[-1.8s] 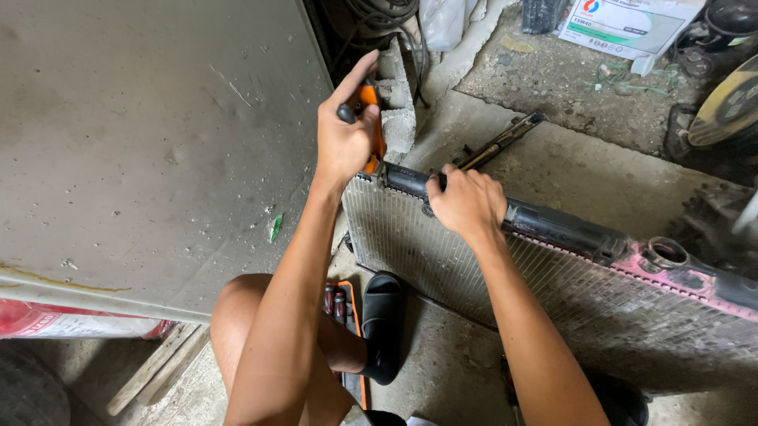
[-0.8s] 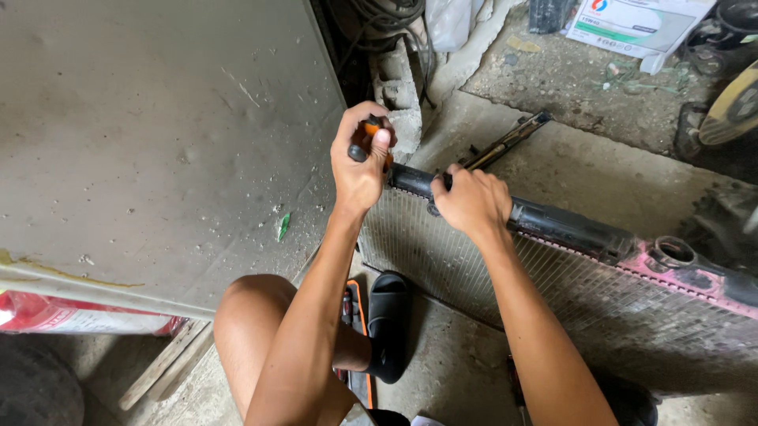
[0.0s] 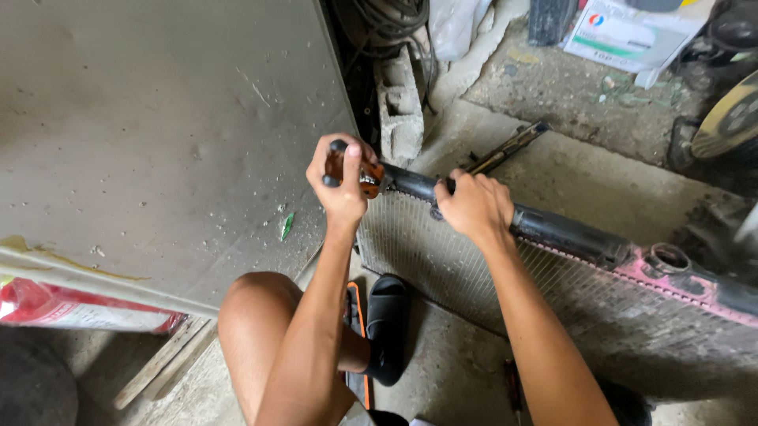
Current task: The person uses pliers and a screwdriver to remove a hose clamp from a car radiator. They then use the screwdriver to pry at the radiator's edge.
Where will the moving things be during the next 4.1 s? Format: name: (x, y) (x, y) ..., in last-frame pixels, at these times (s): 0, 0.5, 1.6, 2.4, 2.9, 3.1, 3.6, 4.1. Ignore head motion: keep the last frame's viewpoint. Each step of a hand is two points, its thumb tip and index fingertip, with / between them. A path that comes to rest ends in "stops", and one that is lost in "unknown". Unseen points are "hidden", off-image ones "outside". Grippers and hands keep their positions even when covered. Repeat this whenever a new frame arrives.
orange and black pliers: (365, 174) (380, 135) (362, 130) (388, 133) (378, 156) (377, 156) (378, 149) (377, 149)
left hand: (356, 141)/(358, 145) (394, 108)/(389, 109) (362, 94)/(352, 53) (405, 122)/(390, 75) (380, 131)/(382, 143) (384, 135)/(382, 144) (381, 110)/(386, 93) (374, 118)/(385, 89)

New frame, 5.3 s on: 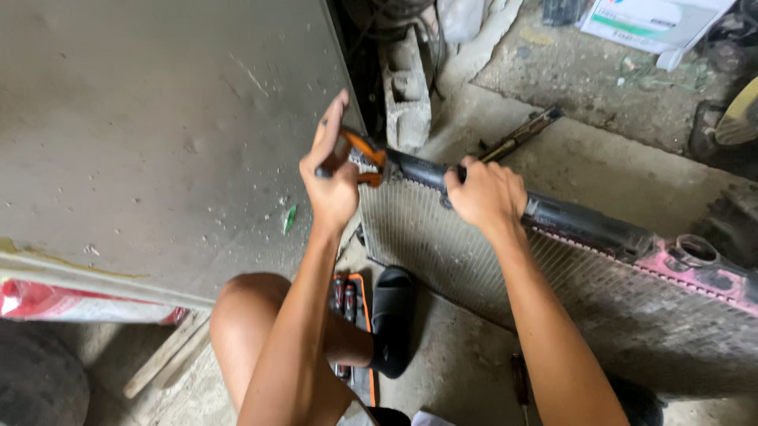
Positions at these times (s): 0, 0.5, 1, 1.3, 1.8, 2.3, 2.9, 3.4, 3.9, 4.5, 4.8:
orange and black pliers: (364, 160) (379, 165) (377, 164) (379, 148) (374, 152) (367, 173) (391, 122) (396, 115) (412, 133) (393, 179) (395, 165)
left hand: (343, 172)/(343, 101) (368, 183)/(382, 128) (380, 163)/(367, 118) (393, 134)/(370, 95) (374, 119)/(376, 126) (358, 145)/(362, 149) (400, 106)/(418, 67) (388, 128)/(413, 57) (405, 154)/(436, 88) (382, 187)/(399, 143) (406, 156)/(401, 118)

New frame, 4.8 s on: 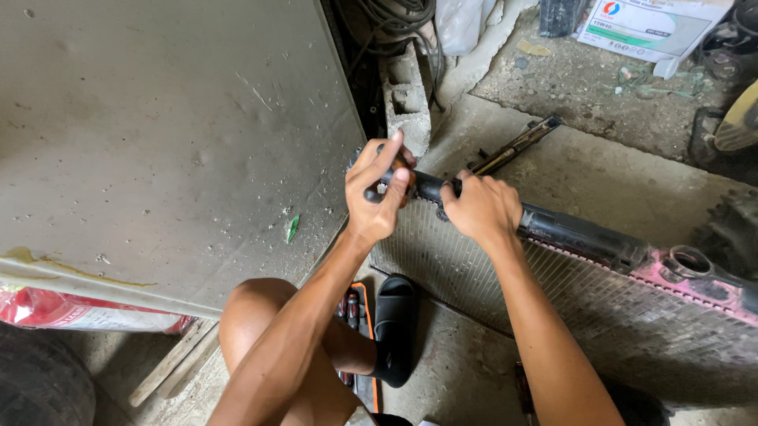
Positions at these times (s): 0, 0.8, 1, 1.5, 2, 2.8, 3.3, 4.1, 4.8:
orange and black pliers: (394, 175) (386, 184) (383, 188) (412, 136) (400, 147) (383, 147) (411, 157) (415, 203) (499, 233)
left hand: (405, 166)/(399, 130) (407, 161)/(408, 166) (406, 164)/(405, 168) (423, 128)/(432, 70) (419, 130)/(414, 145) (388, 107)/(394, 92) (448, 114)/(460, 101) (461, 149)/(477, 137) (507, 196)/(516, 189)
right hand: (446, 187)/(464, 181) (444, 188)/(462, 180) (445, 185)/(464, 177) (447, 186)/(464, 182) (445, 192)/(463, 185) (447, 191)/(465, 182) (450, 193)/(461, 183) (488, 177)/(489, 169) (456, 269)/(505, 200)

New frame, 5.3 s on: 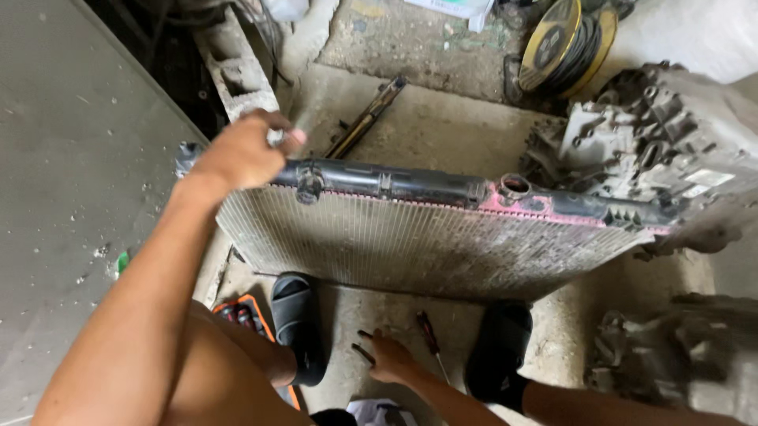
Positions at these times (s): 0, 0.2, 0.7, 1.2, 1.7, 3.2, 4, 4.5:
red and black screwdriver: (431, 342) (423, 322) (395, 253) (346, 134) (296, 111) (294, 113) (295, 113) (288, 117)
left hand: (302, 140)/(289, 134) (277, 139)/(268, 135) (283, 159)/(278, 159) (305, 161)/(293, 155) (319, 178)/(302, 170) (328, 172)/(310, 164) stops
right hand: (363, 358)/(367, 336) (376, 330)/(398, 340) (404, 329)/(413, 324) (391, 53)/(376, 107) (325, 34)/(324, 78) (317, 25)/(317, 61) (312, 19)/(317, 54) (306, 20)/(309, 59)

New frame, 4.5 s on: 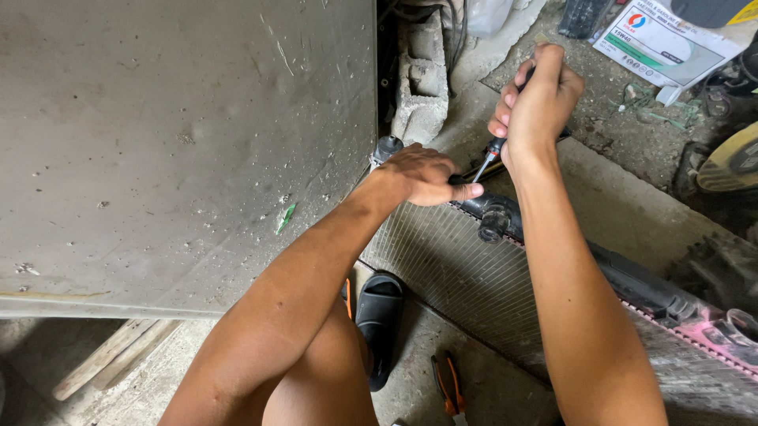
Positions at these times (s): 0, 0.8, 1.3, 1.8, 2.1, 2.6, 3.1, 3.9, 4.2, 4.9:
red and black screwdriver: (502, 136) (505, 132) (515, 123) (502, 126) (497, 127) (519, 131) (486, 143) (494, 127) (524, 134) outside
left hand: (483, 192)/(456, 178) (486, 188)/(454, 191) (488, 183)/(451, 182) (483, 187)/(450, 179) (481, 188)/(458, 177) (478, 190)/(449, 188) (469, 194)/(440, 183) (478, 185)/(453, 187) (489, 197)/(466, 178) (581, 219)/(547, 199)
right hand: (546, 46)/(527, 83) (541, 47)/(529, 78) (568, 34)/(549, 65) (540, 40)/(524, 76) (531, 43)/(519, 75) (578, 52)/(552, 83) (523, 55)/(509, 91) (523, 40)/(514, 75) (570, 41)/(553, 77) outside

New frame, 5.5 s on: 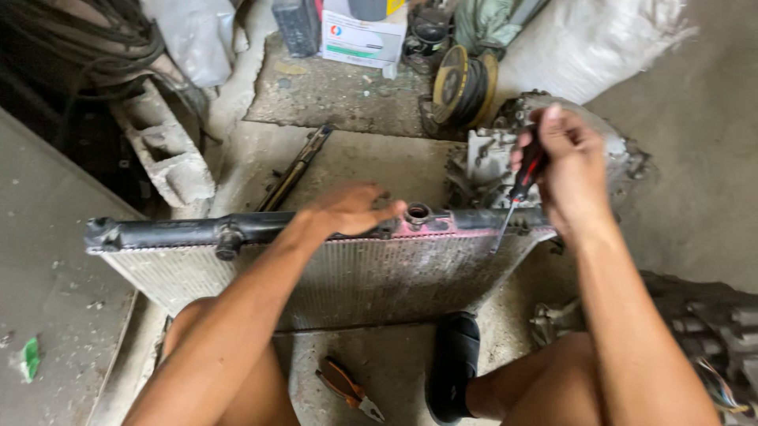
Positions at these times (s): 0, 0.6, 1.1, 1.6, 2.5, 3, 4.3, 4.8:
red and black screwdriver: (525, 178) (504, 173) (503, 173) (512, 220) (512, 198) (523, 244) (516, 188) (512, 225)
left hand: (406, 208)/(386, 192) (423, 238)/(401, 214) (439, 227)/(415, 211) (446, 231)/(418, 226) (440, 240)/(436, 225) (435, 243)/(430, 223) (444, 241)/(438, 223) (441, 243)/(437, 227)
right hand: (553, 106)/(531, 121) (517, 127)/(509, 162) (523, 125)/(508, 154) (562, 183)/(536, 217) (546, 145)/(536, 184) (590, 226)/(562, 244) (544, 142)/(530, 172) (568, 191)/(549, 211)

